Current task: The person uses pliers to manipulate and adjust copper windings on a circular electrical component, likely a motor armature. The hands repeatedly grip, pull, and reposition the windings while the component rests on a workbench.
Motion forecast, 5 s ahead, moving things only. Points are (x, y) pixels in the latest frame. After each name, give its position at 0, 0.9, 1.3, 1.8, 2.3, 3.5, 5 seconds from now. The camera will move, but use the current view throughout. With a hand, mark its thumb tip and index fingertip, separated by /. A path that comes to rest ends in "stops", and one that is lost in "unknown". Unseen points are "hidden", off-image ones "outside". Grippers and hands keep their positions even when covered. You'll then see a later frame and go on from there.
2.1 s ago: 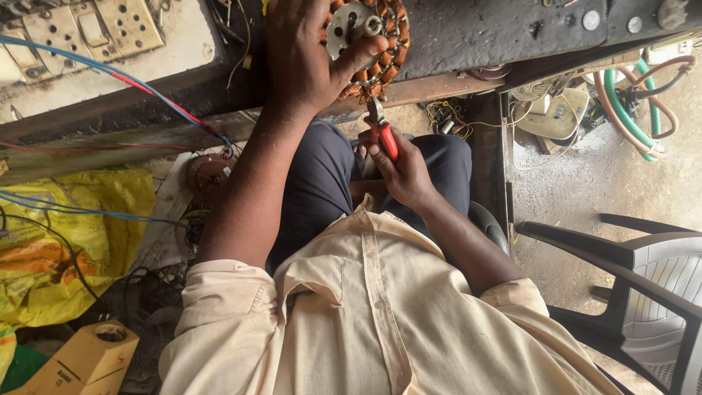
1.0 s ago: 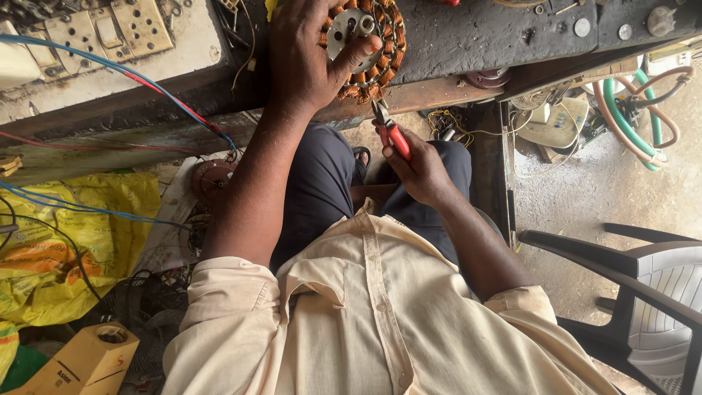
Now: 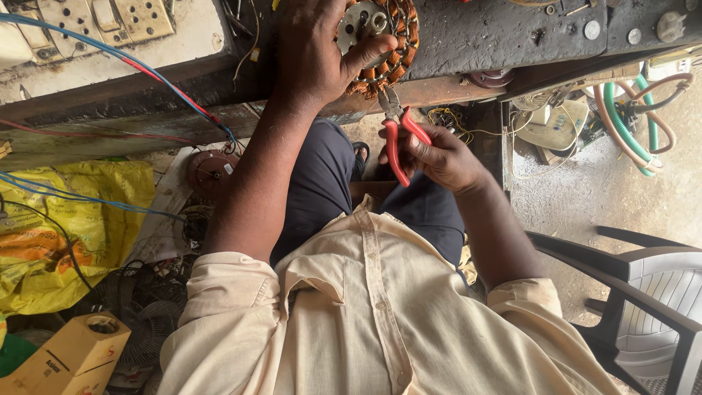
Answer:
red-handled cutting pliers: (399, 125) (446, 129) (434, 2) outside outside outside (435, 5)
round copper-wound motor stator with shaft: (369, 36) (366, 36) (360, 38) (361, 41) (357, 45) (361, 40) (379, 36)
left hand: (391, 50)/outside (383, 33)/outside (380, 37)/outside (378, 37)/outside (373, 40)/(338, 5) (381, 43)/(343, 2) outside
right hand: (415, 141)/(389, 138) (432, 141)/(439, 117) (429, 11)/outside (419, 10)/outside (410, 4)/outside (419, 26)/outside (440, 20)/outside

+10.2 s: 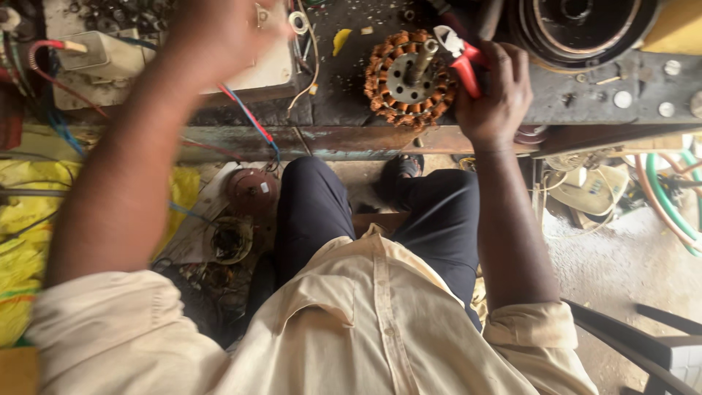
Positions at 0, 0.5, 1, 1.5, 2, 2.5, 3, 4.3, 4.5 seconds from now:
red-handled cutting pliers: (462, 59) (462, 60) (463, 65) (457, 67) (453, 60) (453, 60) (457, 48) stops
left hand: (292, 32)/(279, 7) (343, 57)/(322, 54) (347, 73)/(335, 74) (406, 93)/(385, 42) (414, 78)/(405, 60) (415, 85)/(406, 66) (410, 86)/(404, 66) (300, 33)/(300, 35) (302, 31)/(305, 36)

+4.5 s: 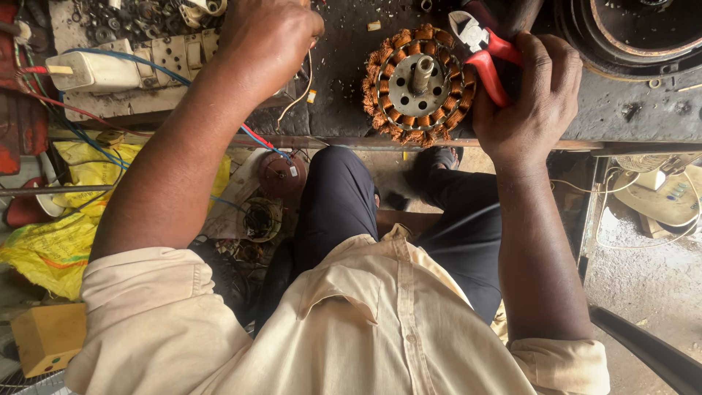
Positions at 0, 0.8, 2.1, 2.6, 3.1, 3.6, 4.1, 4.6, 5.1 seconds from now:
red-handled cutting pliers: (484, 53) (496, 59) (510, 58) (500, 78) (521, 105) (442, 234) (432, 230) (430, 208) (437, 199)
round copper-wound motor stator with shaft: (419, 84) (419, 84) (419, 84) (419, 84) (419, 84) (375, 101) (388, 102) (399, 102) (406, 102)
left hand: (307, 33)/(311, 38) (351, 110)/(345, 92) (503, 216)/(494, 203) (494, 221)/(492, 208) (388, 143)/(381, 116) (400, 102)/(361, 44) (404, 117)/(384, 40) (416, 129)/(396, 51) (421, 130)/(402, 61)
right hand: (492, 85)/(522, 43) (503, 94)/(534, 49) (495, 86)/(559, 41) (489, 103)/(555, 58) (513, 106)/(561, 94) (429, 251)/(432, 238) (432, 259)/(423, 236) (432, 237)/(428, 212) (441, 228)/(440, 205)

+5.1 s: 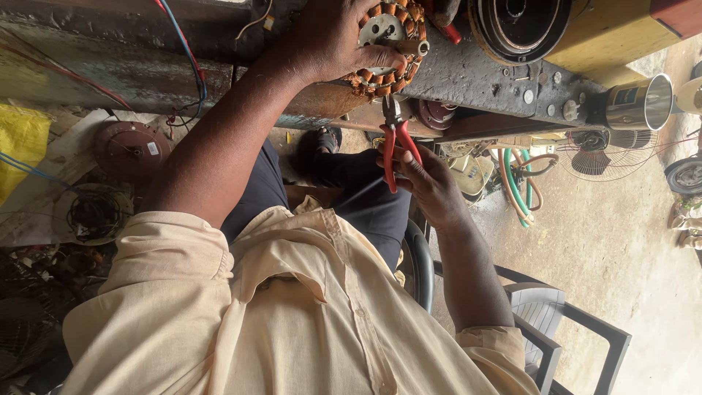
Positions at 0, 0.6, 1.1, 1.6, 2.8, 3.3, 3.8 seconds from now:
red-handled cutting pliers: (396, 136) (405, 133) (398, 137) (387, 136) (386, 125) (381, 124) (381, 130)
left hand: (397, 67)/(390, 2) (396, 66)/(387, 10) (402, 66)/(381, 20) (397, 66)/(385, 10) unknown
right hand: (407, 155)/(390, 147) (421, 143)/(404, 143) (401, 148)/(389, 148) (369, 161)/(373, 135) (367, 153)/(370, 131) (364, 144)/(367, 118) (377, 144)/(364, 137)

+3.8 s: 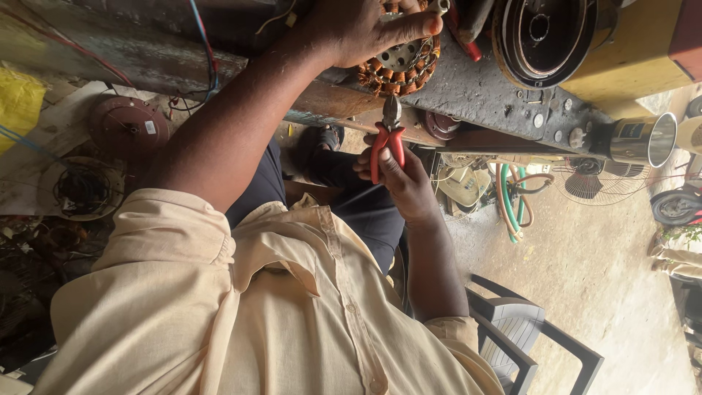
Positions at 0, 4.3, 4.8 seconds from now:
red-handled cutting pliers: (388, 136) (375, 143) (378, 142)
right hand: (383, 151)/(370, 141) (366, 163)/(362, 157) (378, 161)/(368, 163)

